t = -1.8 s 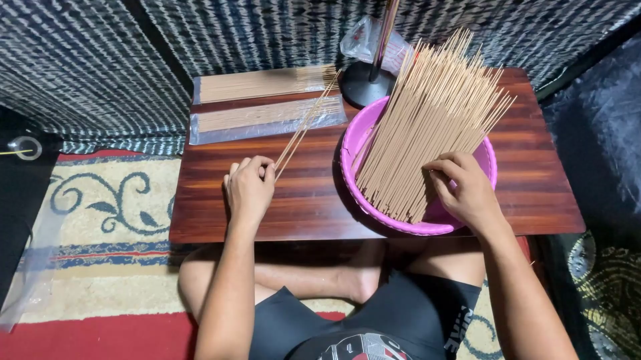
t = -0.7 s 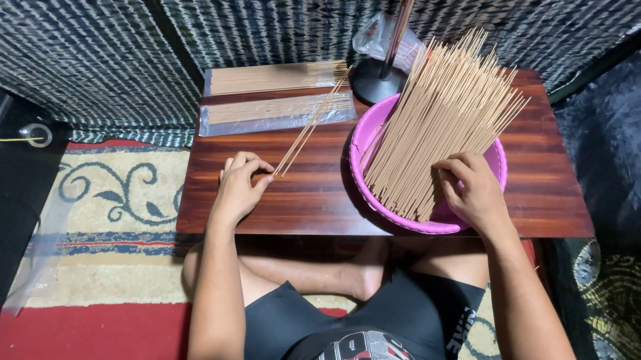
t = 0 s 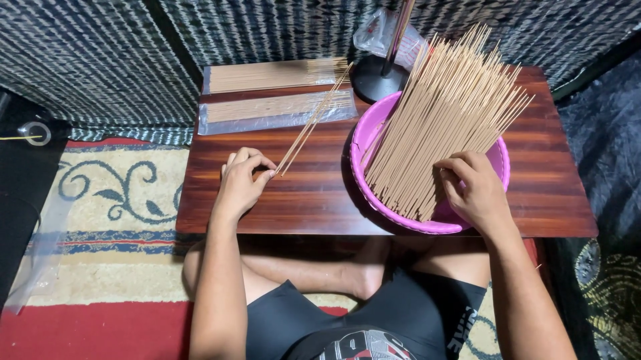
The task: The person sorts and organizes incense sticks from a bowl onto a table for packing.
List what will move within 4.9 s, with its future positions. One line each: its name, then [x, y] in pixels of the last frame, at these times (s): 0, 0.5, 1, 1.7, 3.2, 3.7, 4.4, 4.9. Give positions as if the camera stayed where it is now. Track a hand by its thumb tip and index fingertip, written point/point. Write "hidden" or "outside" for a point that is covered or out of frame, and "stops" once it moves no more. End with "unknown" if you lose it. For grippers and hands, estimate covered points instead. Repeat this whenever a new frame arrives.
thin tan incense stick: [314, 120] [314, 120] [314, 120] [316, 120] [370, 85] [354, 89] [366, 117] [362, 114]
thin tan incense stick: hidden hidden hidden hidden hidden [405, 129] [378, 120] [373, 119]
left hand: [272, 175]/[273, 171] [268, 174]/[272, 168] [268, 175]/[272, 169] [284, 169]/[276, 170] [337, 182]/[346, 175] [332, 187]/[337, 182] [333, 196]/[336, 193] [334, 199]/[336, 195]
right hand: [443, 172]/[439, 167] [442, 174]/[437, 167] [441, 174]/[437, 168] [444, 175]/[439, 168] [397, 137]/[396, 138] [404, 145]/[402, 134] [349, 176]/[349, 165] [348, 177]/[348, 168]

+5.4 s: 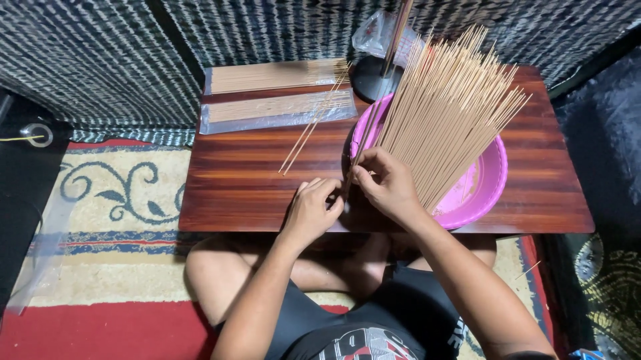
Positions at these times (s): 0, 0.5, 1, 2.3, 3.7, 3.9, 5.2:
thin tan incense stick: [369, 120] [440, 81] hidden hidden hidden hidden hidden
thin tan incense stick: [378, 120] [451, 84] hidden hidden hidden hidden hidden
left hand: [342, 197]/[343, 190] [376, 175]/[377, 170] [385, 146]/[384, 145] [388, 102]/[390, 89] [396, 90]/[392, 89] stops
right hand: [357, 169]/[357, 161] [424, 133]/[445, 105] [433, 140]/[432, 134] [456, 155]/[453, 152] stops

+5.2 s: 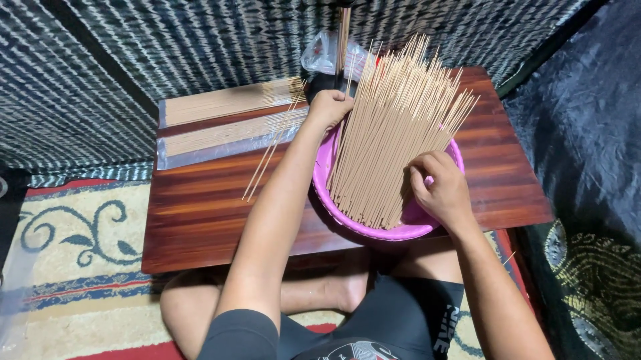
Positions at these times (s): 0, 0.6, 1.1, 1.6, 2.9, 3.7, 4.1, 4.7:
thin tan incense stick: [344, 112] [358, 94] [374, 103] [355, 114] [278, 149] [273, 152] stops
thin tan incense stick: hidden [366, 90] [421, 104] [500, 106] [445, 155] hidden hidden hidden
left hand: [353, 104]/[351, 104] [369, 108]/[370, 104] [376, 133]/[377, 128] [357, 139]/[349, 132] [262, 204]/[272, 200] [254, 171]/[256, 169] [238, 169]/[239, 177] [229, 170]/[224, 168]
right hand: [413, 169]/[410, 168] [413, 167]/[411, 165] [394, 147]/[389, 109] [471, 131]/[471, 120] [442, 172]/[436, 165] [440, 174]/[433, 167] [441, 172]/[436, 166] [432, 169]/[425, 163]

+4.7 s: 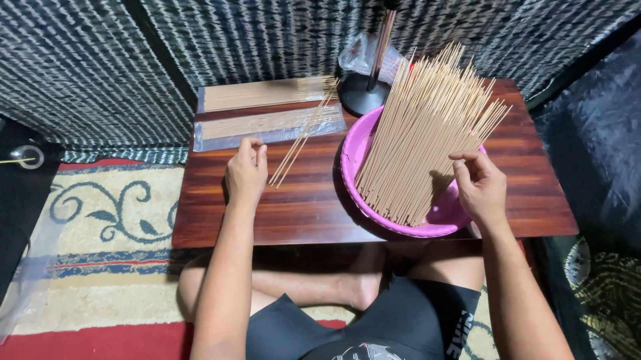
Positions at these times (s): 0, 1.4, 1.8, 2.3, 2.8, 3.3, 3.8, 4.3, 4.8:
left hand: [263, 148]/[259, 147] [392, 179]/[395, 158] [404, 181]/[406, 165] [393, 164]/[394, 157] [401, 167]/[405, 153] [404, 177]/[412, 153] [409, 185]/[419, 163] [402, 182]/[415, 162] [403, 181]/[415, 161]
right hand: [458, 163]/[452, 156] [418, 179]/[406, 162] [438, 164]/[427, 149] [444, 170]/[433, 166] [461, 164]/[452, 165] [452, 155]/[473, 128] [443, 150]/[484, 123] [446, 150]/[457, 134] [440, 151]/[458, 135]

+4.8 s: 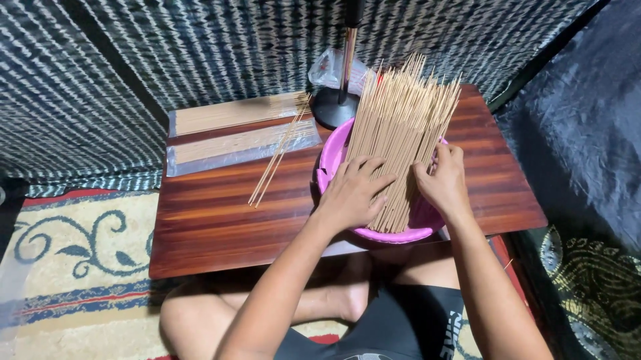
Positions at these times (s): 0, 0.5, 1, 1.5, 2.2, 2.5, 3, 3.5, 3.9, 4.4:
bundle of incense sticks: hidden hidden [439, 143] [439, 143] [452, 143] [484, 137] [490, 140] [488, 142] [484, 140] [473, 136]
left hand: [383, 198]/[393, 177] [382, 198]/[393, 178] [382, 200]/[393, 179] [383, 202]/[392, 183] [385, 204]/[397, 191] [385, 204]/[395, 190] [384, 190]/[389, 182] [433, 213]/[424, 198] [433, 204]/[425, 201] [426, 196]/[422, 182]
right hand: [417, 165]/[432, 147] [409, 165]/[431, 145] [426, 158]/[454, 135] [416, 161]/[423, 145] [435, 149]/[440, 143] [470, 134]/[465, 142] [448, 143]/[454, 151] [441, 148]/[448, 151] [441, 151]/[444, 152] [461, 154]/[446, 141]

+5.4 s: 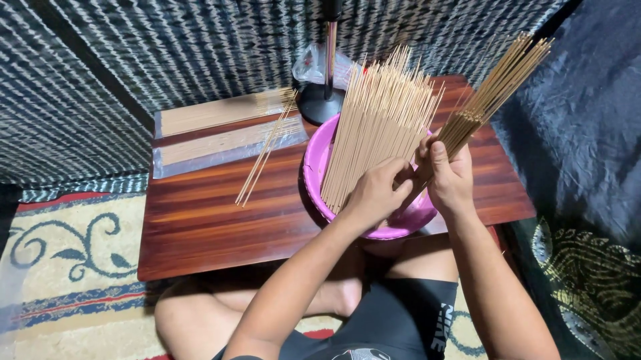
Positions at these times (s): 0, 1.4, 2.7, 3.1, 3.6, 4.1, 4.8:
bundle of incense sticks: [463, 126] [475, 136] [470, 139] [478, 132] [470, 140] [458, 145] [463, 146]
thin tan incense stick: hidden [272, 133] [278, 150] stops
left hand: [411, 185]/[407, 177] [263, 160]/[264, 160] [417, 206]/[413, 186] [439, 189]/[436, 166] [446, 195]/[435, 187] [442, 195]/[432, 187] [405, 212]/[411, 193]
right hand: [438, 142]/[434, 139] [441, 142]/[443, 156] [426, 142]/[431, 156] [439, 135]/[447, 138] [437, 134]/[443, 137] [416, 151]/[428, 137] [428, 146]/[432, 143]

